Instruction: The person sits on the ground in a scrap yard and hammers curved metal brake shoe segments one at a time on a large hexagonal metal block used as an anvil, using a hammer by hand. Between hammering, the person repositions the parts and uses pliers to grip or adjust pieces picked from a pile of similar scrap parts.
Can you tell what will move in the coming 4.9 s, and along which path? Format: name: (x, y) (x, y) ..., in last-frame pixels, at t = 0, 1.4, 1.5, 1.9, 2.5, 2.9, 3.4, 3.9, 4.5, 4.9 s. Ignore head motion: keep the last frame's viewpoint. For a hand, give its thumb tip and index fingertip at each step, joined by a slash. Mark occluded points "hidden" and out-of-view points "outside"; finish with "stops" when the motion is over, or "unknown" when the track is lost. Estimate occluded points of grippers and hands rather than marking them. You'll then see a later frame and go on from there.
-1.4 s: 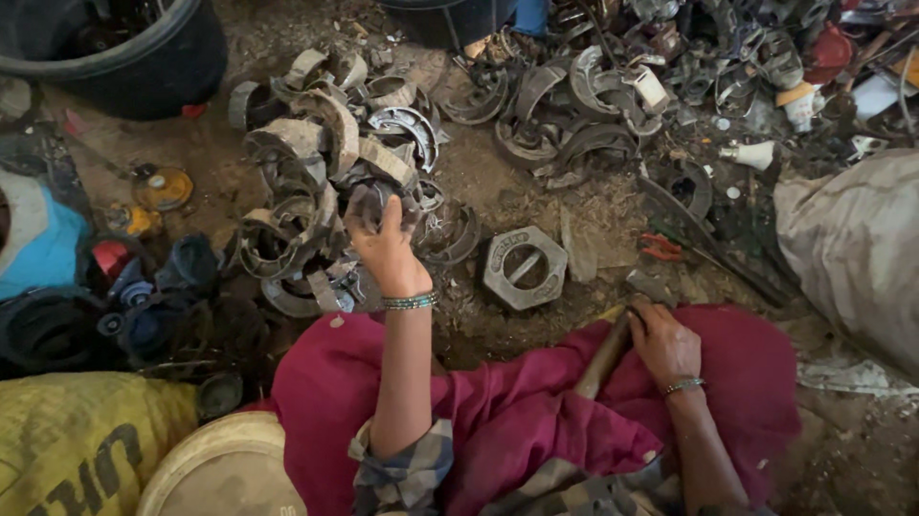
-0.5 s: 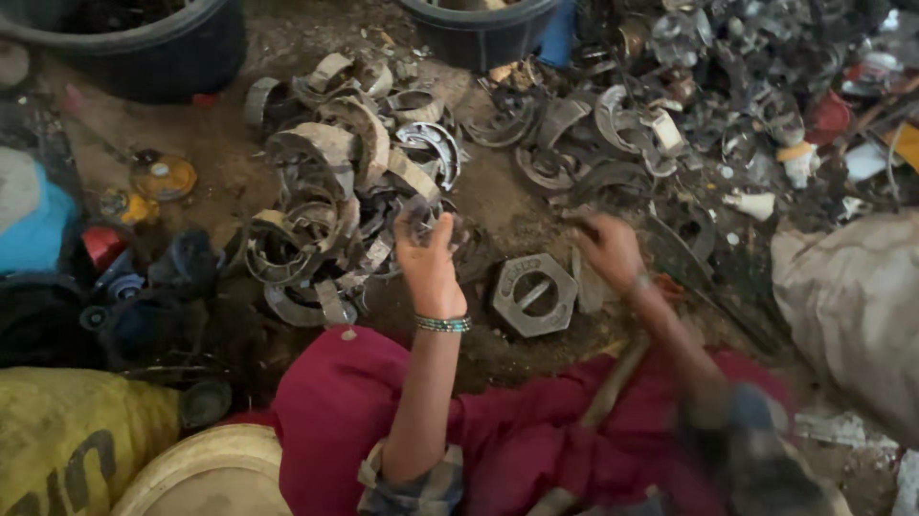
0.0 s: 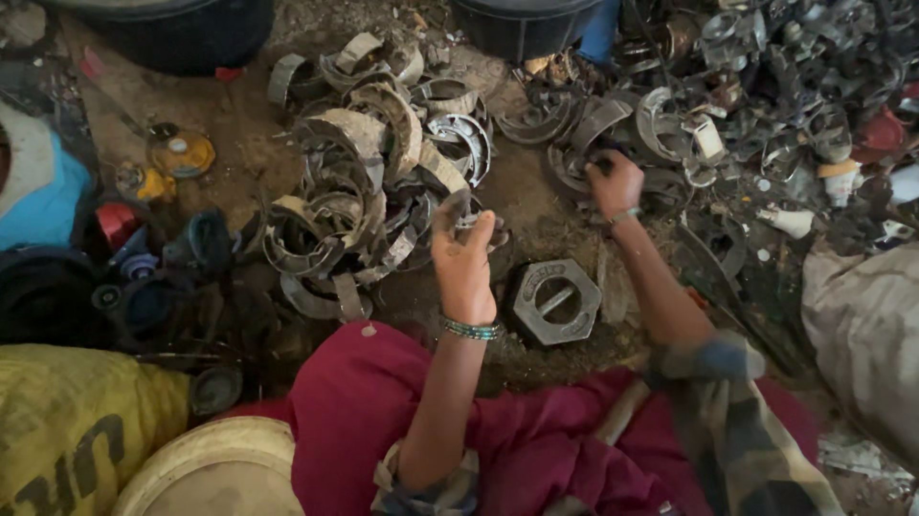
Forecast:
small flanged metal housing: (459, 214) (619, 293) (613, 287) (612, 289) (606, 294) (614, 293) (624, 305) (655, 330) (612, 334) (577, 350)
left hand: (491, 216)/(471, 194) (608, 292)/(609, 270) (600, 285)/(603, 269) (592, 280)/(597, 277) (587, 276)/(593, 283) (594, 288)/(600, 275) (555, 258)/(549, 245) (477, 267)/(463, 262) (570, 354)/(566, 320) (564, 353)/(562, 336)
right hand: (580, 154)/(597, 142) (646, 310)/(637, 306) (641, 312)/(634, 304) (637, 317)/(634, 296) (628, 324)/(632, 304) (635, 317)/(639, 300) (643, 314)/(638, 302) (677, 350)/(674, 346) (630, 350)/(626, 343) (581, 359)/(577, 341)

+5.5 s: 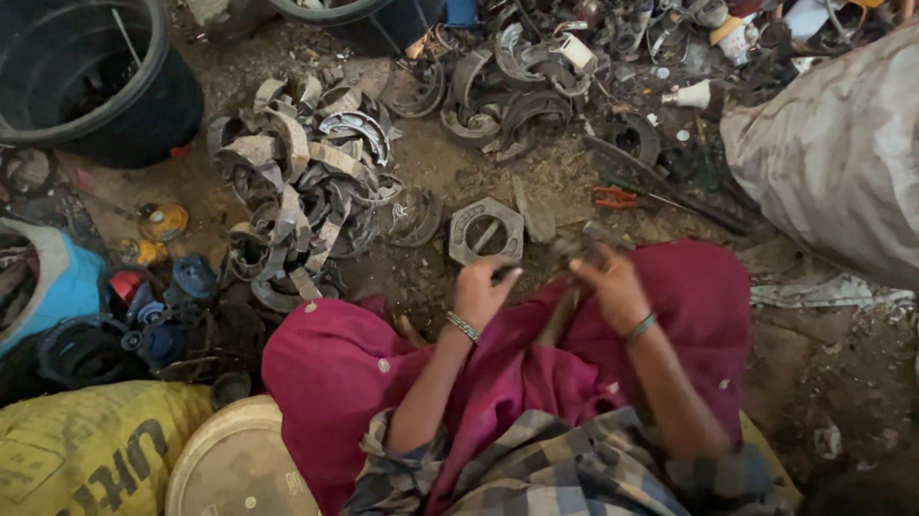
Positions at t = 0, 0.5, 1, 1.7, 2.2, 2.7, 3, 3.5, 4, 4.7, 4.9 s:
orange-handled pliers: (617, 198) (617, 198) (613, 207) (544, 244) (592, 298) (595, 290) (547, 268) (526, 275) (599, 284) (531, 266) (534, 266)
small flanged metal housing: (577, 252) (654, 224) (647, 213) (618, 222) (595, 224) (598, 224) (596, 226) (584, 235) (601, 232) (582, 237) (581, 237)
left hand: (517, 274)/(511, 264) (530, 265)/(521, 246) (580, 216)/(583, 201) (501, 260)/(504, 251) (575, 315)/(574, 302) (577, 323)/(572, 306) (527, 294)/(540, 287) (506, 277)/(506, 266) (569, 312)/(570, 291) (513, 280)/(508, 276) (516, 282)/(511, 274)
right hand: (576, 262)/(576, 240) (669, 206)/(667, 202) (641, 221)/(655, 209) (624, 211)/(625, 201) (608, 215)/(599, 215) (614, 210)/(602, 214) (598, 221)/(598, 205) (591, 230)/(589, 214) (618, 217)/(606, 223) (583, 235)/(580, 224) (580, 237)/(576, 224)

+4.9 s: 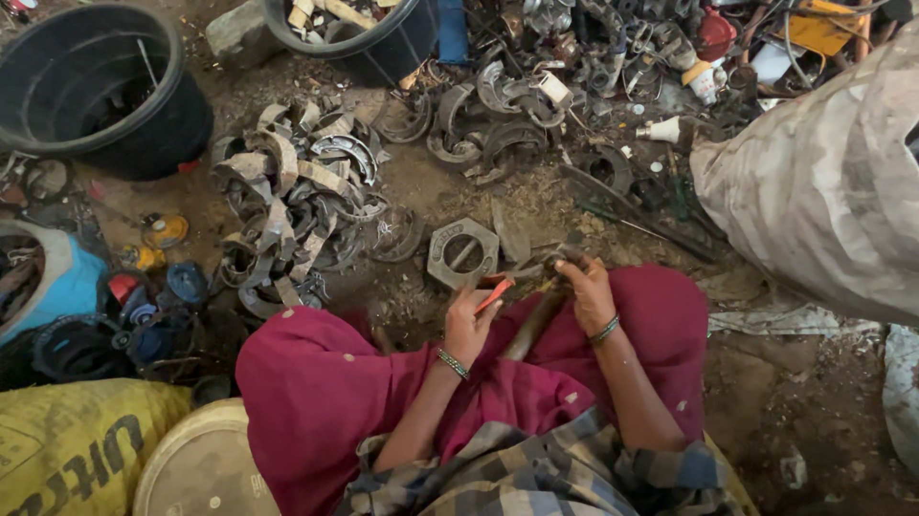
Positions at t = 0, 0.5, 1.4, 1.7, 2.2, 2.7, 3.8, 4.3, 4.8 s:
orange-handled pliers: (504, 284) (493, 279) stops
small flanged metal housing: (560, 261) (549, 258) (540, 258) (541, 259) (547, 253) (544, 256) stops
left hand: (496, 302)/(492, 294) (489, 300)/(479, 291) (472, 285)/(462, 257) (482, 297)/(476, 274) (488, 282)/(477, 274) (484, 283)/(473, 275) (487, 286)/(476, 275) (492, 287)/(472, 265) (492, 288)/(474, 265)
right hand: (558, 260)/(556, 248) (538, 260)/(538, 249) (531, 252)/(535, 242) (529, 252)/(536, 236) (537, 248)/(543, 237) (536, 252)/(541, 236) (529, 257)/(533, 240) stops

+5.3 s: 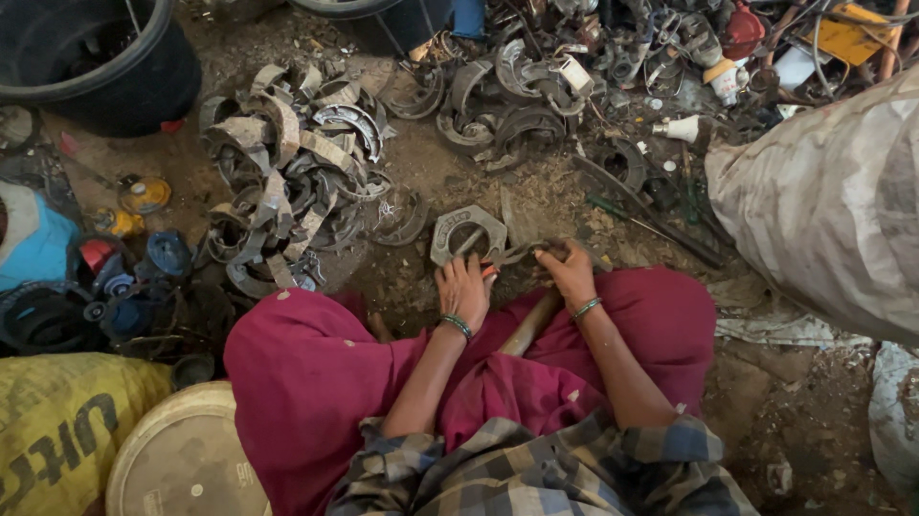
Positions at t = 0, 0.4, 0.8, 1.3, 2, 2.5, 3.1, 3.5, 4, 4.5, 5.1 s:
wooden-handled hammer: (538, 315) (538, 315) (538, 315) (539, 311) (544, 301) (556, 309) (534, 288) (582, 260) (565, 263) (533, 291) (586, 262)
orange-handled pliers: (491, 265) (493, 272) (494, 281) (468, 270) (478, 265) (478, 262) (477, 254) (485, 263) (482, 265) (479, 259) (486, 269)
small flanged metal housing: (547, 252) (545, 252) (539, 254) (488, 252) (495, 250) (495, 243) (500, 242) (501, 247) (498, 245) (503, 250) (501, 253)
left hand: (493, 277)/(474, 255) (498, 281)/(473, 271) (495, 292)/(470, 285) (476, 277)/(450, 270) (482, 273)/(464, 263) (479, 269)/(465, 259) (486, 261)/(471, 262) (489, 271)/(475, 270) stops
right hand: (537, 247)/(540, 239) (536, 248)/(538, 233) (530, 251)/(530, 234) (523, 297)/(559, 259) (552, 267)/(574, 258) (546, 302)/(552, 289) (527, 308)/(554, 268) (558, 303)/(597, 266) (553, 305)/(594, 262) (530, 309)/(560, 272) (558, 300)/(601, 264)

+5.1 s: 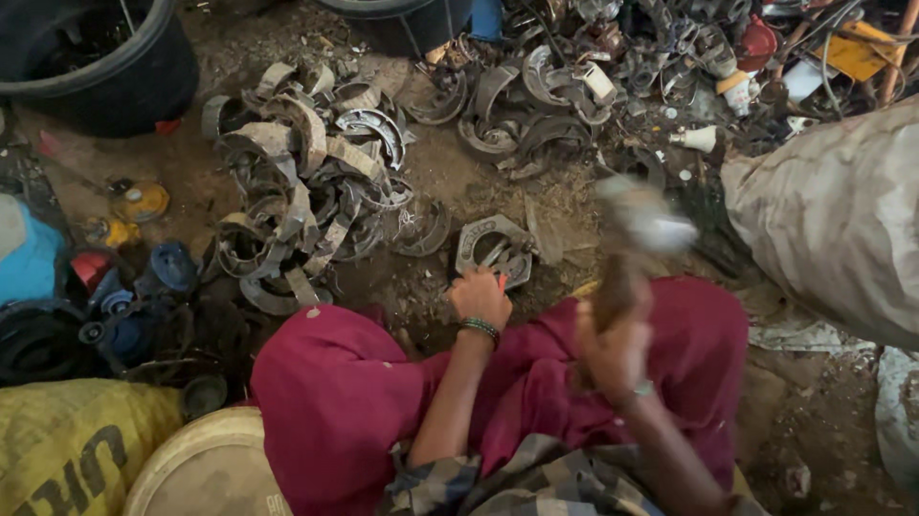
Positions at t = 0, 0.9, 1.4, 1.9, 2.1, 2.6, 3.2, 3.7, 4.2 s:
wooden-handled hammer: (623, 275) (555, 297) (575, 318) (573, 330) (575, 341) stops
orange-handled pliers: (497, 275) (480, 269) (471, 264) (463, 259) (466, 261) (458, 252) (490, 261) (481, 269) (491, 284)
small flanged metal housing: (511, 259) (494, 248) (495, 248) (493, 251) (493, 251) (500, 247) (556, 247) (564, 257) (541, 268)
left hand: (498, 288)/(484, 278) (483, 265)/(472, 283) (469, 275)/(460, 264) (465, 266)/(456, 269) (468, 270)/(460, 270) (469, 257)/(460, 258) (495, 263)/(485, 249) (490, 273)/(465, 257) (532, 277)/(520, 259)
right hand: (581, 309)/(624, 273) (542, 321)/(566, 282) (561, 326)/(573, 300) (566, 306)/(576, 304) (534, 276)/(532, 247) (488, 247)/(483, 215) (565, 229)/(553, 232) (572, 242)/(561, 241) (546, 269)/(540, 266)

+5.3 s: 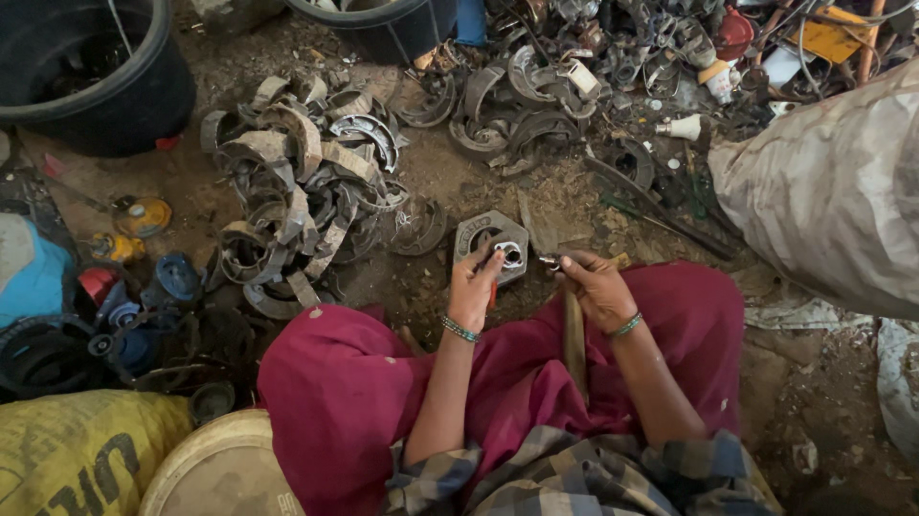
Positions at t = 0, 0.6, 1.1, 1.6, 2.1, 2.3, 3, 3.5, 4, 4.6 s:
small flanged metal housing: (507, 257) (502, 252) (495, 254) (506, 260) (470, 257) (469, 256) (467, 253) (495, 247) (484, 232) (499, 237)
short dark metal pin: (551, 261) (546, 268) (539, 267) (541, 256) (536, 243) (536, 249) (536, 247) (529, 247) (553, 247) (526, 243)
left hand: (500, 255)/(500, 242) (497, 256)/(494, 238) (490, 250)/(493, 250) (494, 251)/(504, 260) (463, 241)/(466, 240) (464, 243)/(466, 240) (465, 243)/(465, 239) (495, 254)/(479, 232) (479, 239)/(478, 220) (497, 250)/(491, 222)
right hand: (566, 260)/(560, 256) (544, 267)/(540, 262) (531, 272)/(532, 258) (536, 262)/(536, 252) (531, 238)/(529, 241) (531, 236)/(528, 236) (527, 239)/(526, 243) (520, 241)/(521, 242) (552, 229)/(544, 240) (521, 251)/(523, 235)

